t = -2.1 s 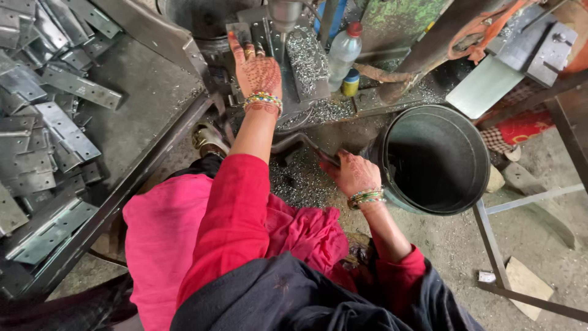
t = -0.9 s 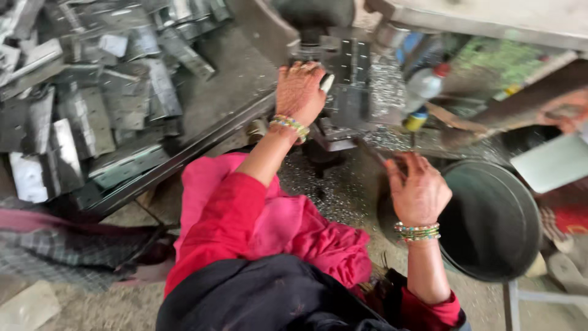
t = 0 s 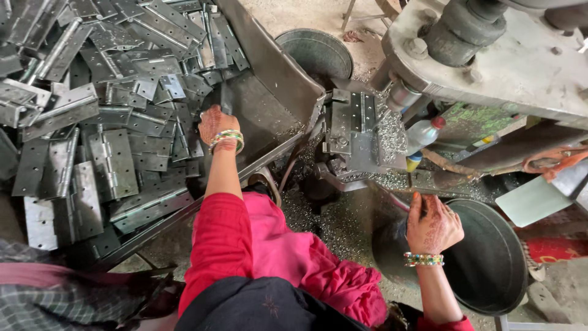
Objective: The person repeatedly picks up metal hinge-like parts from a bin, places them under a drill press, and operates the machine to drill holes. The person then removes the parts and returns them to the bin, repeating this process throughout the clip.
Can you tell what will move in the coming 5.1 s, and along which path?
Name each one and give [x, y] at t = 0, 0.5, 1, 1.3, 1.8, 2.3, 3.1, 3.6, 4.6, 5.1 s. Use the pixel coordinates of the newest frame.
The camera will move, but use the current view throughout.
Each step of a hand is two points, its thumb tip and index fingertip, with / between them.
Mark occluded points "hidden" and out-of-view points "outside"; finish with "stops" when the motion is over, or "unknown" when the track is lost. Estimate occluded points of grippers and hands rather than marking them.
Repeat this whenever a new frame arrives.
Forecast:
bent metal lever handle: [388, 195] [386, 203] [398, 215] [398, 215] [398, 215] [398, 215] [398, 215] [398, 215] [397, 206] [396, 208]
steel hinge with holes: [221, 97] [282, 108] [366, 190] [373, 218] [386, 208] [342, 173] [237, 124] [312, 155] [365, 148] [366, 145]
left hand: [227, 108]/[218, 109] [282, 116]/[265, 95] [368, 206]/[364, 184] [375, 220]/[361, 189] [386, 234]/[381, 189] [327, 175]/[327, 166] [227, 136]/[223, 125] [297, 147]/[298, 141] [364, 171]/[355, 162] [366, 173]/[357, 168]
right hand: [418, 192]/[422, 197] [419, 197]/[425, 201] [357, 220]/[386, 185] [375, 229]/[379, 203] [398, 217]/[390, 199] [427, 200]/[441, 184] [430, 205]/[429, 192] [429, 208]/[427, 198] [397, 215]/[412, 220] [397, 216]/[409, 213]

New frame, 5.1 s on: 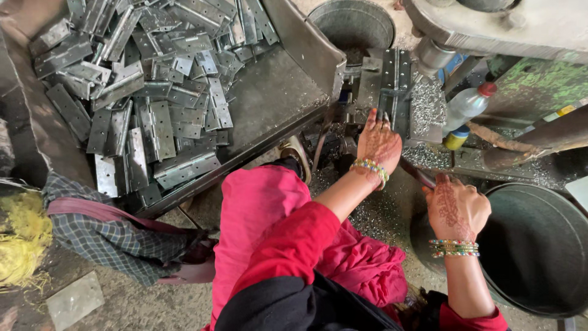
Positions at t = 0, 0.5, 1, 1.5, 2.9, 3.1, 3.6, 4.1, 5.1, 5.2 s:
left hand: [394, 143]/[385, 140] [391, 136]/[383, 128] stops

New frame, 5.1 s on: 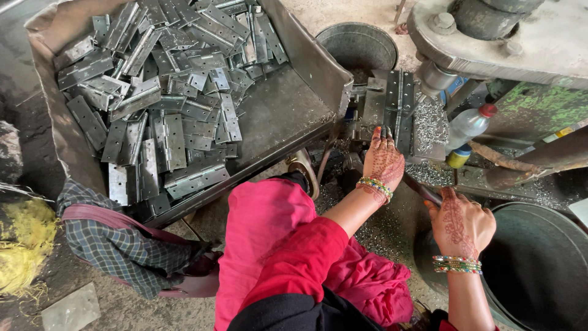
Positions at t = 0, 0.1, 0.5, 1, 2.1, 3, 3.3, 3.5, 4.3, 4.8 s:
bent metal lever handle: [416, 187] [416, 187] [416, 187] [416, 188] [417, 189] [417, 193] [410, 206] [403, 211] [399, 211] [403, 206]
steel hinge with holes: [398, 131] [398, 131] [398, 132] [397, 132] [399, 132] [397, 129] [397, 127] [393, 125] [392, 117] [396, 104]
left hand: [397, 159]/[389, 148] [396, 160]/[389, 148] [396, 159]/[388, 148] [397, 160]/[389, 147] [397, 160]/[389, 147] [400, 157]/[389, 143] [397, 158]/[386, 148] [396, 157]/[385, 143] [393, 146]/[384, 140] [392, 134]/[387, 126]
right hand: [428, 205]/[444, 197] [429, 205]/[444, 197] [428, 205]/[444, 197] [428, 206]/[444, 199] [427, 207]/[444, 201] [424, 212]/[443, 210] [414, 231]/[430, 229] [412, 235]/[422, 233] [408, 234]/[422, 234] [409, 230]/[421, 231]

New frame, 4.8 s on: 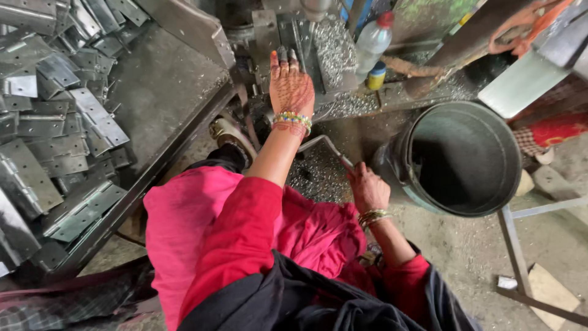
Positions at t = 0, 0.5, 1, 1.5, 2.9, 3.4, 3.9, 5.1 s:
bent metal lever handle: [336, 153] [337, 152] [339, 155] [333, 141] [335, 142] stops
steel hinge with holes: [297, 44] [292, 29] [297, 28] [300, 105] [299, 84] [300, 82] stops
left hand: [303, 80]/[296, 72] [296, 60]/[290, 61] [291, 39]/[285, 50] [291, 131]/[294, 111] [317, 114]/[300, 101] [308, 114]/[300, 107] stops
right hand: [348, 175]/[359, 172] [346, 176]/[360, 176] [349, 178]/[362, 174] [343, 158]/[361, 149] [343, 159]/[362, 149] [345, 158]/[363, 148] [346, 160]/[362, 148] [348, 160]/[362, 142]

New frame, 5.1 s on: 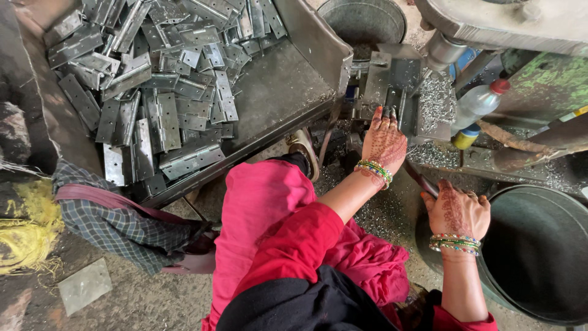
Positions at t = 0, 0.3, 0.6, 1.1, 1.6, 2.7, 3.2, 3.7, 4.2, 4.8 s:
bent metal lever handle: [417, 177] [417, 176] [417, 177] [418, 179] [417, 179] [416, 179] [403, 194] [402, 189] stops
steel hinge with holes: [401, 109] [402, 108] [401, 110] [402, 109] [401, 109] [397, 112] [387, 108] [389, 100] [398, 88] [395, 83]
left hand: [400, 141]/[392, 134] [400, 140]/[392, 131] [400, 141]/[392, 131] [399, 138]/[392, 130] [399, 139]/[392, 131] [396, 143]/[384, 131] [391, 135]/[378, 126] [387, 132]/[377, 124] [390, 125]/[385, 118] [390, 108]/[381, 110]
right hand: [423, 197]/[442, 184] [422, 197]/[441, 186] [423, 198]/[440, 187] [422, 199]/[440, 188] [421, 201]/[438, 191] [422, 200]/[436, 195] [409, 217]/[426, 224] [407, 210]/[424, 217] [402, 212]/[419, 222] [399, 214]/[413, 217]

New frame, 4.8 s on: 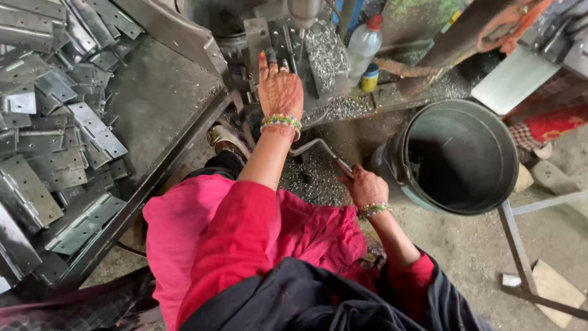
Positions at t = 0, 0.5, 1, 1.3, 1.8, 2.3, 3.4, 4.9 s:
bent metal lever handle: [333, 155] [332, 153] [332, 155] [332, 152] [331, 156] [334, 151] [345, 133] [345, 133]
steel hinge with holes: [288, 48] [287, 39] [286, 44] [285, 32] [283, 43] [282, 34] hidden hidden
left hand: [293, 77]/[286, 81] [290, 61]/[284, 65] [288, 80]/[286, 81] [288, 68]/[282, 63] [285, 66]/[279, 68] [278, 72]/[273, 76] [147, 117]/[139, 122] [142, 163]/[127, 154]
right hand: [340, 177]/[353, 174] [343, 174]/[355, 172] [342, 177]/[356, 175] [340, 171]/[357, 172] [340, 174]/[356, 175] [342, 169]/[357, 171] [338, 162]/[349, 144] [353, 169]/[365, 152]

